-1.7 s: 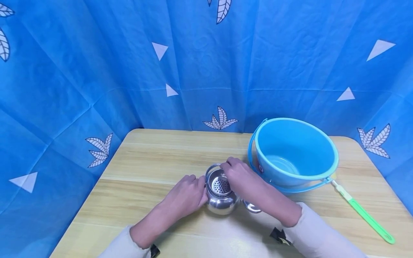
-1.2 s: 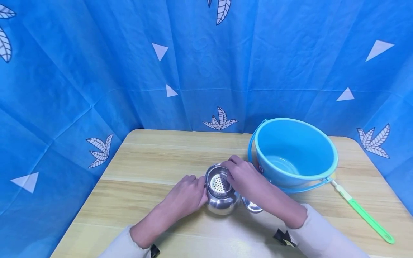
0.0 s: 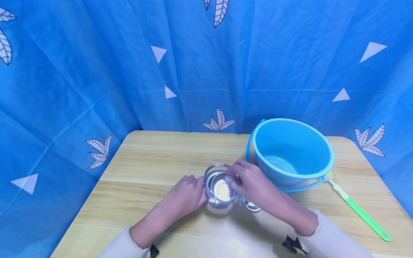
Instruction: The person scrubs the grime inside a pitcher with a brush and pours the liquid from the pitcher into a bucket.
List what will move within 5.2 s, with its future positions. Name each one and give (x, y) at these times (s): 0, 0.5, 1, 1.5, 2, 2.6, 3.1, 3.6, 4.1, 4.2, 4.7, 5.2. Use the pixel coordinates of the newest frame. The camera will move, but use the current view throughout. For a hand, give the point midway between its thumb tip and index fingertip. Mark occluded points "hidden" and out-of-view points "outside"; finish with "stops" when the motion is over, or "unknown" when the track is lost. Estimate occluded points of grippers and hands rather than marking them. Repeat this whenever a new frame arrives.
perforated steel tea strainer: (223, 188) (229, 194) (235, 198) (241, 202) (247, 206) (253, 208) (258, 211) (261, 218) (264, 220) (265, 220) (272, 218) (279, 215)
right hand: (228, 177) (234, 183) (238, 188) (244, 191) (249, 195) (257, 198) (261, 200) (266, 207) (268, 209) (269, 209) (276, 211) (283, 208)

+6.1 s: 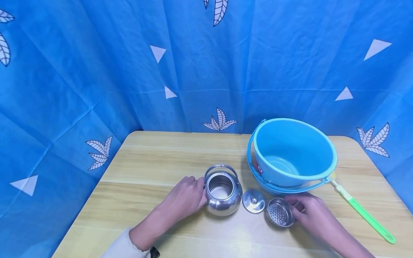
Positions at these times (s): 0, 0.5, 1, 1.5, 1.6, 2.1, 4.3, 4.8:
green-handled yellow sponge brush: (345, 193) (345, 193) (345, 193) (345, 193) (345, 193) (344, 193) hidden (354, 189)
right hand: (284, 207) (286, 207) (299, 206) (325, 196) (328, 195) (342, 193) unknown

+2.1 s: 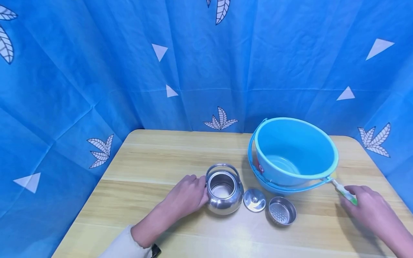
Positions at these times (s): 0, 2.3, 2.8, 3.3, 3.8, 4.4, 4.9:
green-handled yellow sponge brush: (346, 193) hidden (355, 189) (361, 182) (367, 176) (370, 170) (369, 165)

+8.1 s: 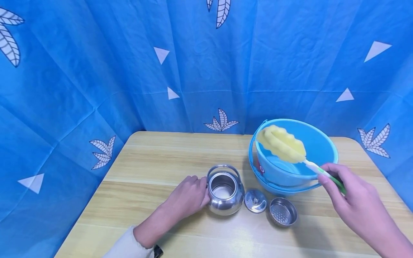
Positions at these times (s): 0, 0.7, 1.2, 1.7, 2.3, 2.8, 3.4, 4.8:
green-handled yellow sponge brush: (314, 167) (294, 168) (276, 171) (260, 177) (255, 182) (252, 183) (248, 183) (232, 180)
right hand: (320, 173) (301, 175) (286, 177) (271, 181) (270, 185) (264, 182) (257, 179) (230, 182)

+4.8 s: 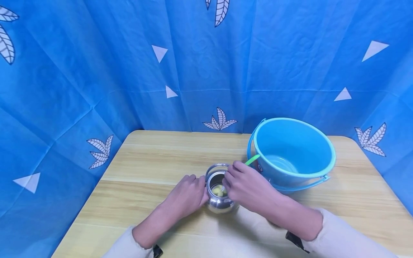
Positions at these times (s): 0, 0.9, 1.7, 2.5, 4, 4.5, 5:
green-handled yellow sponge brush: (231, 179) (225, 172) (224, 172) (223, 174) (232, 169) (228, 171) (226, 171)
right hand: (229, 181) (222, 175) (219, 174) (222, 180) (227, 176) (223, 175) (223, 172)

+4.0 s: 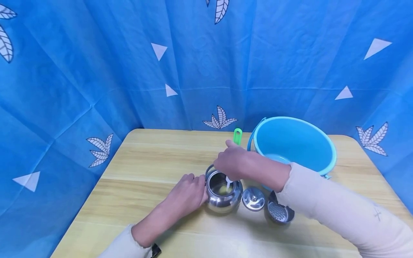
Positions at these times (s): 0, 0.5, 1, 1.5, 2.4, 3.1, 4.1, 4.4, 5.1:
green-handled yellow sponge brush: (232, 168) (227, 170) (226, 171) (227, 172) (231, 172) (229, 177) stops
right hand: (226, 175) (223, 174) (222, 171) (222, 168) (227, 172) (229, 178) (231, 177) (229, 178) (225, 183)

